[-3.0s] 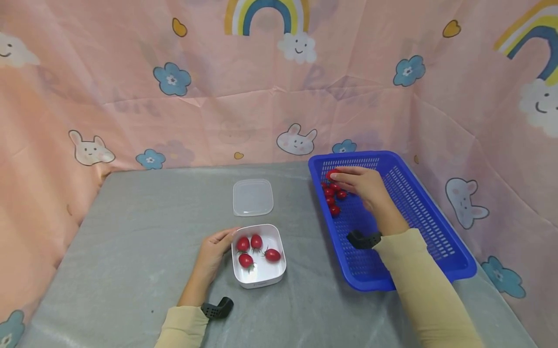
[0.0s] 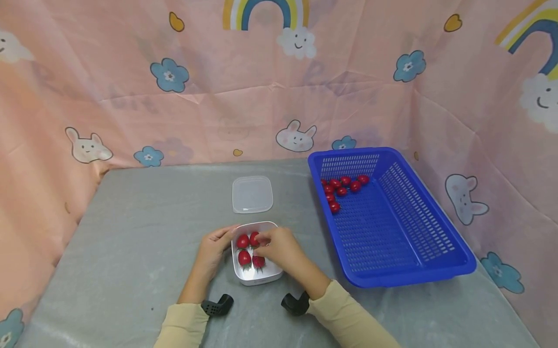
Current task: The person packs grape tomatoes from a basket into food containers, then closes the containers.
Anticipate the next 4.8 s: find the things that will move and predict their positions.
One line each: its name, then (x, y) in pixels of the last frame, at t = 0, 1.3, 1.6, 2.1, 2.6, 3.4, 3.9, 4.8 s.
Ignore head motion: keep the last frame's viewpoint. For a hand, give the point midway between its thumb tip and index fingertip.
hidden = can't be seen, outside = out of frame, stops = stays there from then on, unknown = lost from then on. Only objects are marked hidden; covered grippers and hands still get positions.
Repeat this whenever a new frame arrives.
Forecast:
red grape tomato: (335, 207) (335, 207) (335, 207) (335, 207) (335, 206) (333, 195) (315, 190) (266, 210)
right hand: (263, 246) (347, 168) (347, 177) (343, 195) (341, 202) (341, 194) (326, 186) (277, 206)

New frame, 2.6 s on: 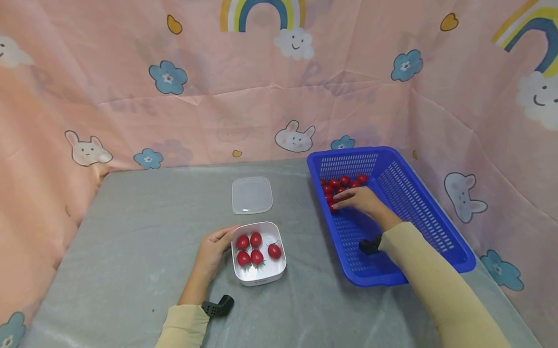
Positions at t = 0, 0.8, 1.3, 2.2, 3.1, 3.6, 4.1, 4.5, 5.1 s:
red grape tomato: (334, 206) (332, 195) (314, 190) (265, 210) (263, 231) (259, 240) (258, 243) (257, 246) (258, 254)
right hand: (340, 202) (340, 193) (325, 186) (276, 207) (270, 227) (261, 238) (260, 241) (259, 244) (285, 204)

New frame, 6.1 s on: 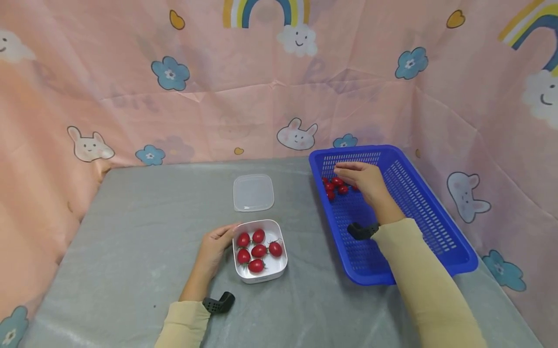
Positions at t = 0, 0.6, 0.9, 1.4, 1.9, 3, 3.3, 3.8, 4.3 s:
red grape tomato: (331, 195) (331, 195) (331, 193) (331, 194) (335, 176) (287, 185) (275, 197) (254, 234) (252, 244)
right hand: (344, 167) (337, 184) (336, 191) (335, 195) (341, 174) (294, 184) (282, 195) (260, 233) (257, 243)

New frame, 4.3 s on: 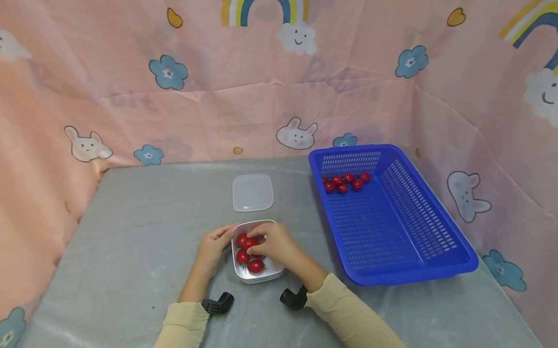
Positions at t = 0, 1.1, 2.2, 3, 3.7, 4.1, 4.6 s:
red grape tomato: (364, 177) (364, 177) (364, 177) (362, 178) (358, 158) (343, 154) (311, 171)
right hand: (256, 244) (303, 184) (376, 167) (369, 174) (366, 155) (352, 150) (322, 167)

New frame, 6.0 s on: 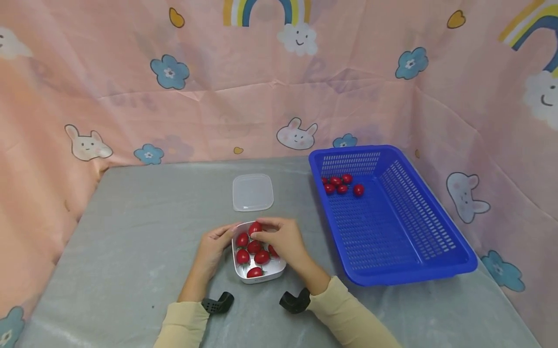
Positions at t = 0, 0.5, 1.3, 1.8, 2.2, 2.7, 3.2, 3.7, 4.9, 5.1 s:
red grape tomato: (358, 190) (358, 190) (358, 190) (358, 190) (358, 190) (358, 190) (358, 190) (359, 190) (308, 179) (292, 192)
right hand: (262, 227) (258, 233) (260, 232) (295, 192) (338, 166) (367, 159) (373, 174) (368, 183) (314, 175) (298, 187)

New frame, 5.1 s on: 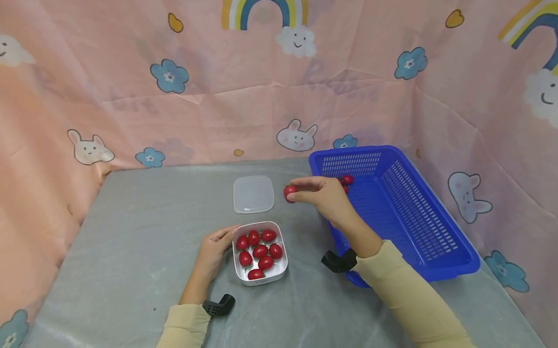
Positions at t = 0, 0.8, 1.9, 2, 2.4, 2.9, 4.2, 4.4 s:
red grape tomato: (290, 193) (255, 242) (254, 260) stops
right hand: (298, 189) (259, 238) (264, 239) (269, 228) (304, 179) (341, 156) (353, 177) (352, 178)

